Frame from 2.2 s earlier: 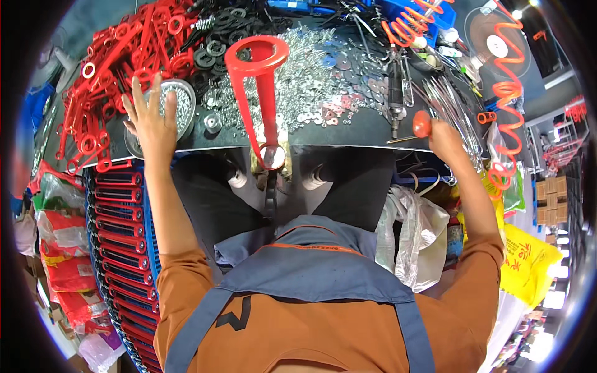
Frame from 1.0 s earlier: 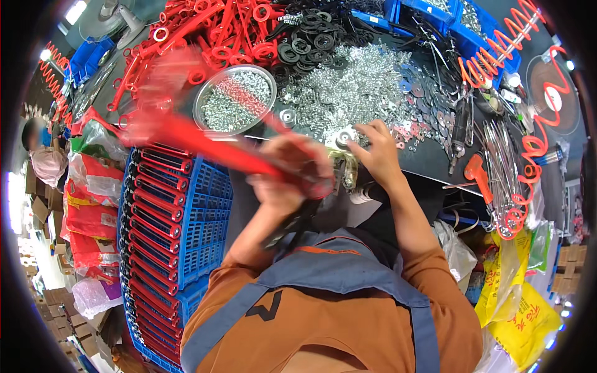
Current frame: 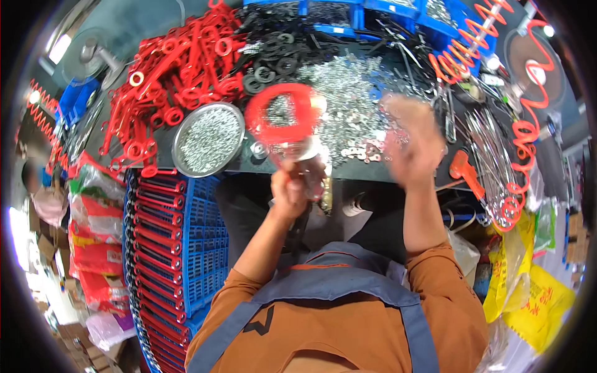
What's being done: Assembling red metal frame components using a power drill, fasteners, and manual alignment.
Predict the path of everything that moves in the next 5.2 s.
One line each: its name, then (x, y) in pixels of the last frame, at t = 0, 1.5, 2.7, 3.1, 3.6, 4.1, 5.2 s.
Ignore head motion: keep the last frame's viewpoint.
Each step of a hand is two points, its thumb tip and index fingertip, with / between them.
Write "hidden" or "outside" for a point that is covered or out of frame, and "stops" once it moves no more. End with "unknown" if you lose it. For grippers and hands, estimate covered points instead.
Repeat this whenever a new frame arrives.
red caulking gun with black handle: (292, 145) (298, 135) (322, 116) (336, 123) (325, 113) (192, 201) (152, 215)
black pneumatic screwdriver: (444, 107) (439, 121) (483, 25) (370, 11) (430, 40) (453, 118) (453, 118)
silver plunger disc: (300, 147) (296, 127) (326, 112) (341, 118) hidden hidden hidden
left hand: (296, 180)/(314, 158) (318, 162)/(317, 157) (327, 157)/(326, 149) (334, 162)/(330, 149) (327, 157)/(327, 148) (188, 208)/(203, 195) (152, 209)/(157, 213)
right hand: (382, 132)/(392, 112) (423, 122)/(430, 116) (470, 18)/(479, 1) (295, 44)/(299, 16) (416, 73)/(423, 66) (310, 212)/(299, 173) (265, 230)/(244, 212)

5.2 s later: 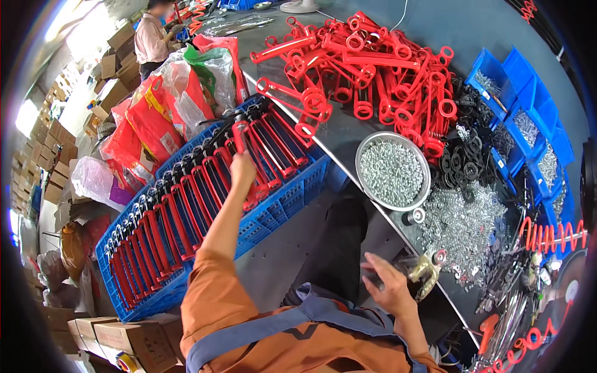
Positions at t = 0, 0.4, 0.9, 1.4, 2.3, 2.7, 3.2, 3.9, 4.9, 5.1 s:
black handle with steel rod: hidden hidden hidden hidden (413, 291) (396, 276) (387, 272) (407, 284) (408, 289) (409, 291)
left hand: (252, 151)/(252, 158) (294, 128)/(295, 131) (277, 199)/(280, 196) (303, 213)/(308, 212) (413, 292)/(433, 267) (407, 292)/(413, 259) (397, 287)/(395, 284) (400, 294)/(421, 275) (391, 283)/(408, 272) (406, 281)/(420, 275)
right hand: (369, 277)/(372, 254) (398, 274)/(404, 259) (510, 259)/(516, 258) (521, 273)/(521, 273) (379, 301)/(390, 294) (381, 282)/(389, 278) (381, 272)/(382, 270) (441, 283)/(443, 279) (445, 276)/(441, 268) (435, 269)/(431, 263)

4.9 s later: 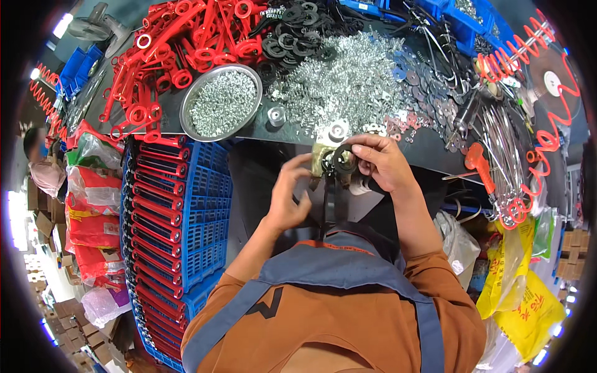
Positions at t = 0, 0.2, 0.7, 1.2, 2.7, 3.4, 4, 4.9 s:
black handle with steel rod: (331, 186) (332, 188) (330, 189) (334, 189) (332, 199) (329, 195) (324, 200) (324, 203)
black ring plate: (344, 159) (336, 159) (335, 159) (337, 165) (334, 173) hidden hidden hidden
red metal frame: hidden hidden hidden hidden (126, 86) (345, 107) (322, 119) (337, 121)
left hand: (309, 193)/(312, 172) (322, 181)/(323, 167) (328, 179)/(331, 170) (323, 184)/(337, 173) (200, 103)/(203, 120) (337, 180)/(329, 138) (336, 183)/(326, 147) (338, 183)/(329, 146)
right hand: (354, 147)/(346, 143) (338, 149)/(331, 146) (338, 151)/(344, 141) (346, 148)/(352, 140) (358, 145)/(362, 122) (332, 103)/(324, 101) (384, 156)/(380, 151) (408, 110)/(404, 115)

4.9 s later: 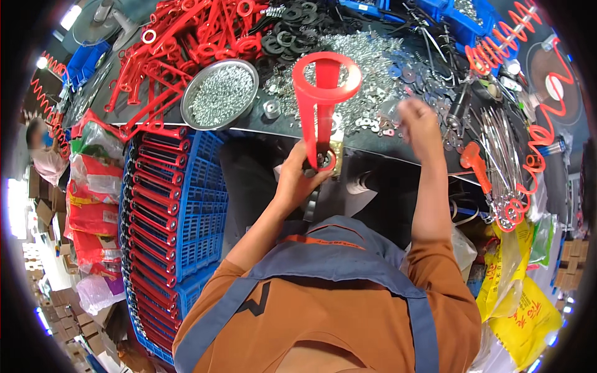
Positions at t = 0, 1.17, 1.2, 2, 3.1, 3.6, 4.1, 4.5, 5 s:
orange power drill: (473, 161) (473, 161) (473, 161) (488, 148) (392, 194) (389, 207) (413, 179) (368, 152) (334, 144)
red metal frame: (323, 110) (303, 109) (301, 109) (279, 116) (279, 116) (279, 116) (279, 116) (330, 157) (319, 118)
perforated silver disc: (395, 110) (326, 160) (325, 160) (319, 160) (319, 160) (319, 160) (319, 160) (323, 160) (324, 160)
left hand: (329, 175)/(320, 138) (326, 183)/(319, 155) (320, 182)/(315, 153) (212, 83)/(212, 75) (274, 177)/(282, 182) (285, 181)/(294, 187) (313, 186)/(311, 176) (321, 186)/(325, 177) (324, 179)/(323, 175)
right hand: (399, 104)/(395, 110) (344, 152)/(354, 149) (359, 149)/(368, 146) (486, 166)/(485, 155) (380, 231)/(370, 198) (370, 233)/(364, 207) (394, 208)/(390, 176) (377, 172)/(366, 155) (366, 155)/(358, 152)

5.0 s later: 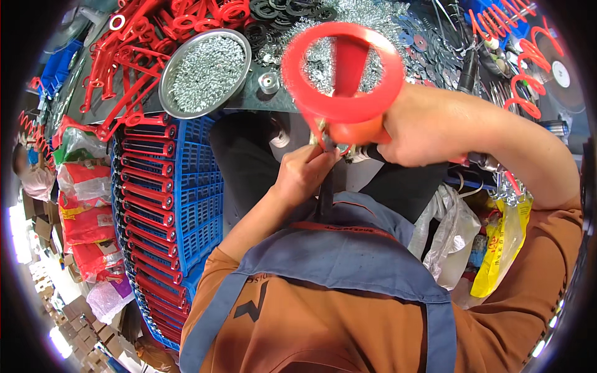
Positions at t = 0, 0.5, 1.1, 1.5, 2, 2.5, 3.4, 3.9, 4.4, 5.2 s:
orange power drill: (357, 129) (461, 200) (432, 195) (423, 187) (421, 193) (422, 190) (379, 150) (375, 143) (426, 137) (417, 134)
red metal frame: (340, 98) (352, 85) (352, 85) (352, 85) (352, 85) (352, 85) (400, 117) (392, 105) (414, 128) (442, 148)
small silver screw: hidden hidden (303, 170) (319, 167) (312, 180) (322, 182) hidden hidden hidden hidden
left hand: (335, 159)/(334, 155) (270, 160)/(274, 154) (307, 171)/(320, 174) (305, 166)/(317, 160) (299, 169)/(304, 180) (318, 166)/(318, 177) (341, 159)/(333, 122) (345, 158)/(332, 125) (347, 158)/(329, 131) (353, 161)/(333, 133)
right hand: (396, 143)/(383, 136) (444, 220)/(438, 189) (411, 226)/(405, 195) (404, 218)/(398, 185) (401, 225)/(395, 193) (405, 224)/(398, 190) (406, 162)/(370, 140) (400, 161)/(391, 150) (435, 177)/(416, 147) (415, 164)/(402, 141)

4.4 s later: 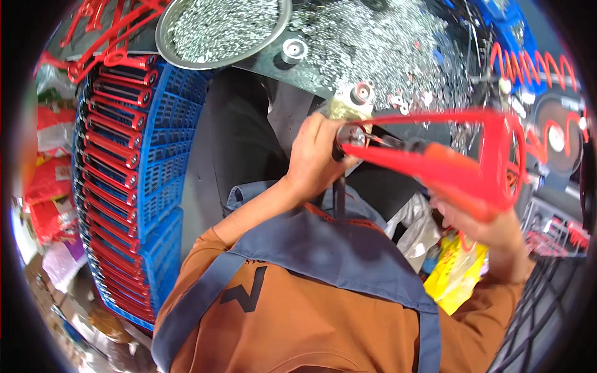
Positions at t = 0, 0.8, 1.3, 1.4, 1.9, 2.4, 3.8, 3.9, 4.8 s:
orange power drill: (455, 177) (446, 169) (448, 156) (482, 178) (477, 157) (482, 167) stops
black handle with steel rod: (340, 186) (343, 184) (340, 185) (338, 181) (363, 188) (339, 187) hidden hidden (321, 170)
red metal frame: (434, 154) (453, 183) (448, 165) (447, 157) (407, 108) (327, 68) (375, 116) (362, 69) (367, 79)
perforated silver disc: (353, 138) (359, 139) (354, 136) (356, 134) (386, 154) (367, 139) hidden hidden hidden
left hand: (353, 156)/(348, 124) (360, 161)/(352, 128) (357, 159)/(352, 124) (355, 159)/(352, 120) (351, 98)/(336, 7) (371, 114)/(361, 95) (372, 142)/(373, 119) (370, 129)/(371, 114) (355, 125)/(362, 96)
right hand: (445, 210)/(438, 178) (428, 190)/(419, 162) (443, 191)/(436, 160) (466, 208)/(464, 179) (481, 165)/(483, 159) (324, 158)/(341, 129) (356, 93)/(370, 81) (355, 92)/(368, 80) (418, 138)/(447, 128)

